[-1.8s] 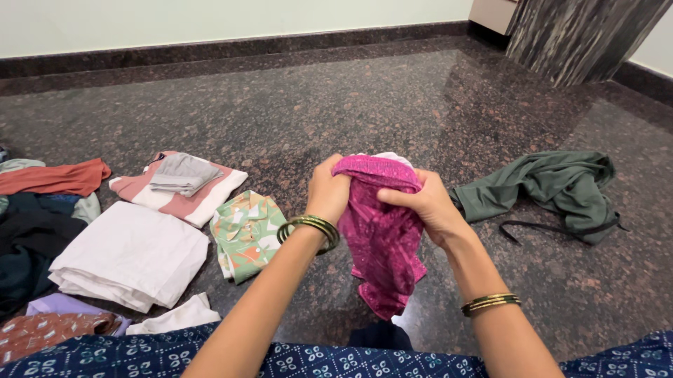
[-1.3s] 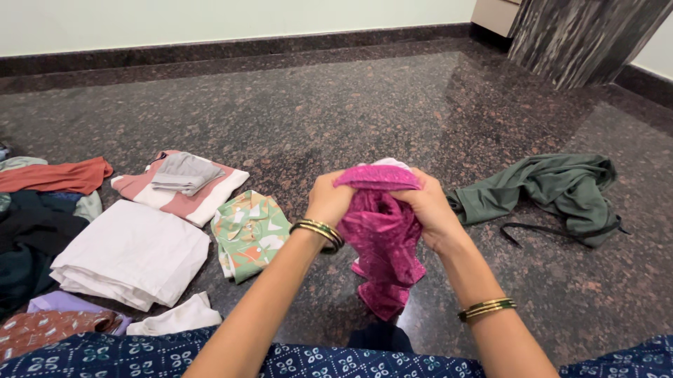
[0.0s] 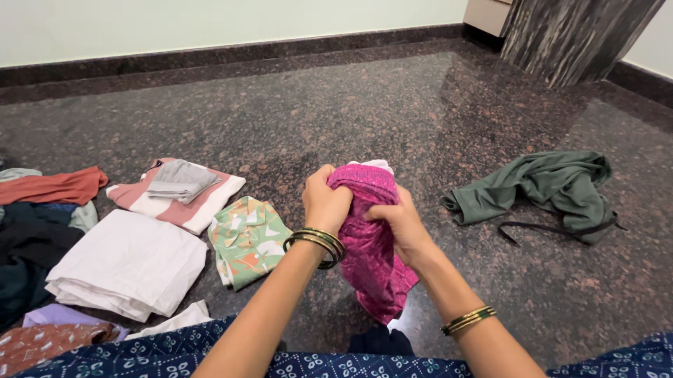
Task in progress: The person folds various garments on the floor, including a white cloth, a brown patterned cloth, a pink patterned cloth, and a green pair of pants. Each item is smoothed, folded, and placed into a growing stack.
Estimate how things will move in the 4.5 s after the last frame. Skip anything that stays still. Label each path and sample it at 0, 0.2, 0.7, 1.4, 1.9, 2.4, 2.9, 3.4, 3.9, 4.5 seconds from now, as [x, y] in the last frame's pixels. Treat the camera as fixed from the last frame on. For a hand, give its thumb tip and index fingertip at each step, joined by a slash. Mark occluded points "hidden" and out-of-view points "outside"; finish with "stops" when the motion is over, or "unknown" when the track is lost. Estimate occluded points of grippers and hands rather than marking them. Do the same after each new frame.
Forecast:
pink patterned leggings: [371, 239] [371, 243] [376, 239] [381, 246] [382, 247] [375, 246] [384, 257] [371, 256] [367, 256] [370, 248]
left hand: [342, 187]/[341, 186] [343, 186]/[339, 184] [347, 192]/[347, 176] [356, 203]/[359, 190] [356, 210]/[355, 198] [345, 207]/[342, 203] [373, 206]/[373, 201] [349, 198]/[349, 198] [345, 196]/[345, 188] [346, 193]/[337, 197]
right hand: [365, 210]/[358, 182] [355, 210]/[353, 188] [374, 200]/[371, 179] [387, 189]/[380, 187] [389, 191]/[388, 190] [388, 199]/[387, 190] [386, 208]/[401, 183] [366, 212]/[375, 195] [365, 212]/[361, 193] [360, 207]/[371, 187]

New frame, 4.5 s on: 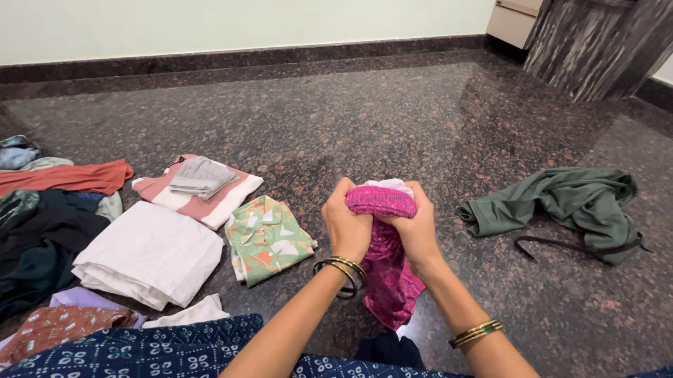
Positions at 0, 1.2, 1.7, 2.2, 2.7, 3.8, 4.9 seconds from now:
pink patterned leggings: [386, 252] [385, 244] [387, 242] [393, 248] [390, 238] [340, 240] [367, 236]
left hand: [364, 197]/[355, 200] [369, 191]/[363, 188] [367, 196]/[358, 187] [386, 205]/[396, 203] [358, 180]/[390, 192] [316, 166]/[322, 169] [324, 169]/[352, 173]
right hand: [377, 211]/[389, 192] [400, 208]/[375, 208] [406, 194]/[387, 186] [405, 206]/[393, 198] [423, 186]/[413, 186] [496, 172]/[529, 184] [388, 221]/[390, 192]

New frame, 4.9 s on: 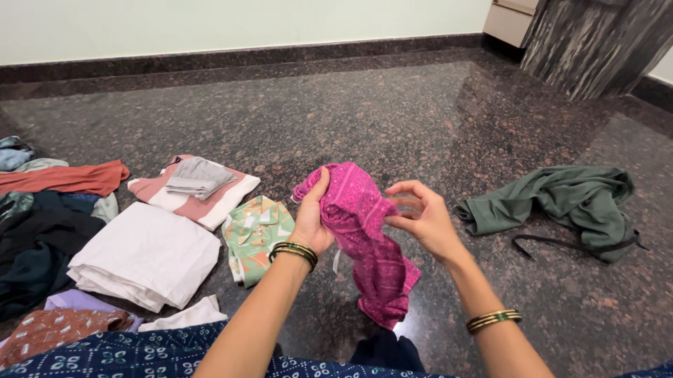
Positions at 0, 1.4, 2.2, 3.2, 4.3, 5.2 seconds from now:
pink patterned leggings: [366, 236] [376, 252] [411, 242] [416, 117] [421, 81] [414, 63]
left hand: [323, 169]/[351, 173] [342, 166]/[363, 189] [391, 253]/[392, 237] outside outside outside
right hand: [387, 221]/[389, 192] [399, 202]/[397, 187] [460, 187]/[456, 169] [536, 3]/[524, 8] outside outside

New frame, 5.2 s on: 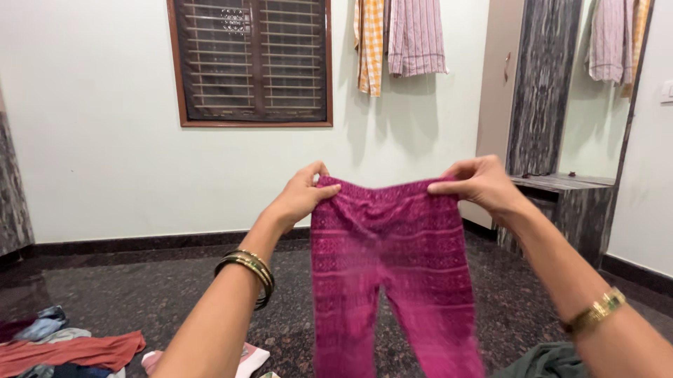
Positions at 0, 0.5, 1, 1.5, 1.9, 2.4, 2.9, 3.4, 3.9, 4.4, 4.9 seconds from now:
pink patterned leggings: [391, 265] [379, 266] [379, 268] [375, 261] [379, 261] [380, 264] [397, 261] [404, 251] [397, 250] [383, 257] [363, 357]
left hand: [342, 184]/[333, 186] [360, 185]/[338, 175] [353, 159]/[366, 164] [353, 172]/[356, 154] [365, 183]/[365, 168] [378, 184]/[368, 165] [378, 269]/[367, 256] [418, 280]/[381, 255] [391, 255]/[386, 244] [348, 244]/[345, 246] [349, 276]/[342, 273]
right hand: [437, 190]/[439, 186] [393, 180]/[402, 176] [372, 181]/[387, 165] [391, 197]/[392, 178] [394, 186]/[393, 179] [387, 177]/[385, 162] [401, 142]/[398, 133] [416, 132]/[419, 126] [412, 126]/[413, 118] [484, 121]/[451, 132] [410, 310]/[397, 306]

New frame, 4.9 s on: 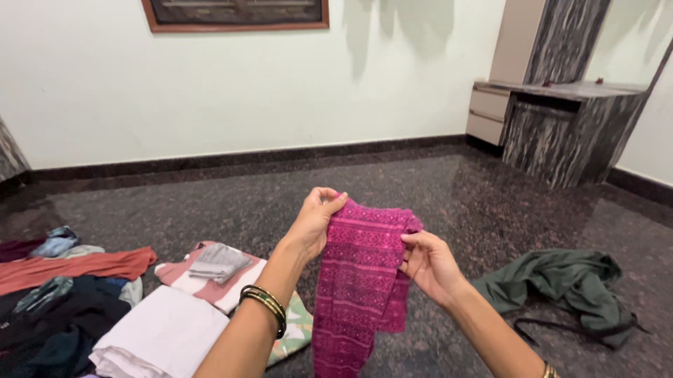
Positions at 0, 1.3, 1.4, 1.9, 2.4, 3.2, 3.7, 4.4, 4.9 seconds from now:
pink patterned leggings: [361, 275] [412, 255] [416, 258] [390, 282] [409, 261] [467, 351] [495, 375] [432, 360] [456, 363]
left hand: [345, 195]/[337, 193] [402, 195]/[378, 171] [401, 210]/[377, 169] [396, 235]/[384, 186] [357, 309]/[369, 299] [444, 315]/[437, 307] [360, 333]/[349, 302] [444, 361]/[431, 340] [418, 345]/[413, 334]
right hand: [411, 228]/[397, 225] [444, 205]/[442, 181] [436, 215]/[439, 182] [398, 231]/[415, 222] [447, 206]/[459, 219] [487, 328]/[489, 312] outside [474, 368]/[496, 356] outside

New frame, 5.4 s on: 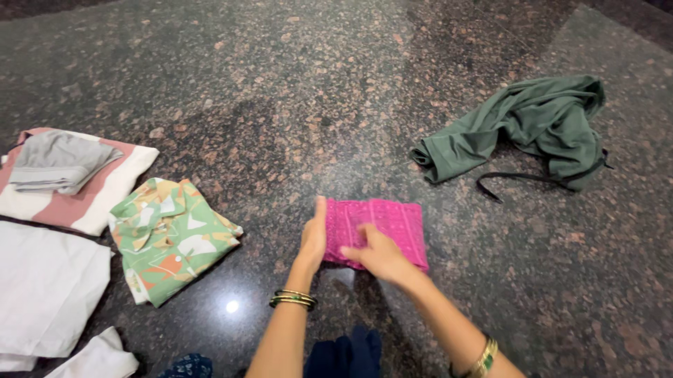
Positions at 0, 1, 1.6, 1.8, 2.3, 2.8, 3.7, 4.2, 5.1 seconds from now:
pink patterned leggings: [374, 231] [383, 239] [351, 199] [347, 227] [360, 233] [240, 265] outside outside outside
left hand: [325, 204]/[337, 218] [369, 240]/[355, 208] [322, 190]/[360, 201] [300, 189]/[337, 187] [303, 198]/[344, 201] [181, 233]/[213, 227] outside outside outside
right hand: [348, 243]/[361, 226] [398, 240]/[426, 216] [378, 237]/[365, 215] [356, 283]/[350, 257] [383, 200]/[375, 195] [265, 285]/[257, 268] outside outside outside

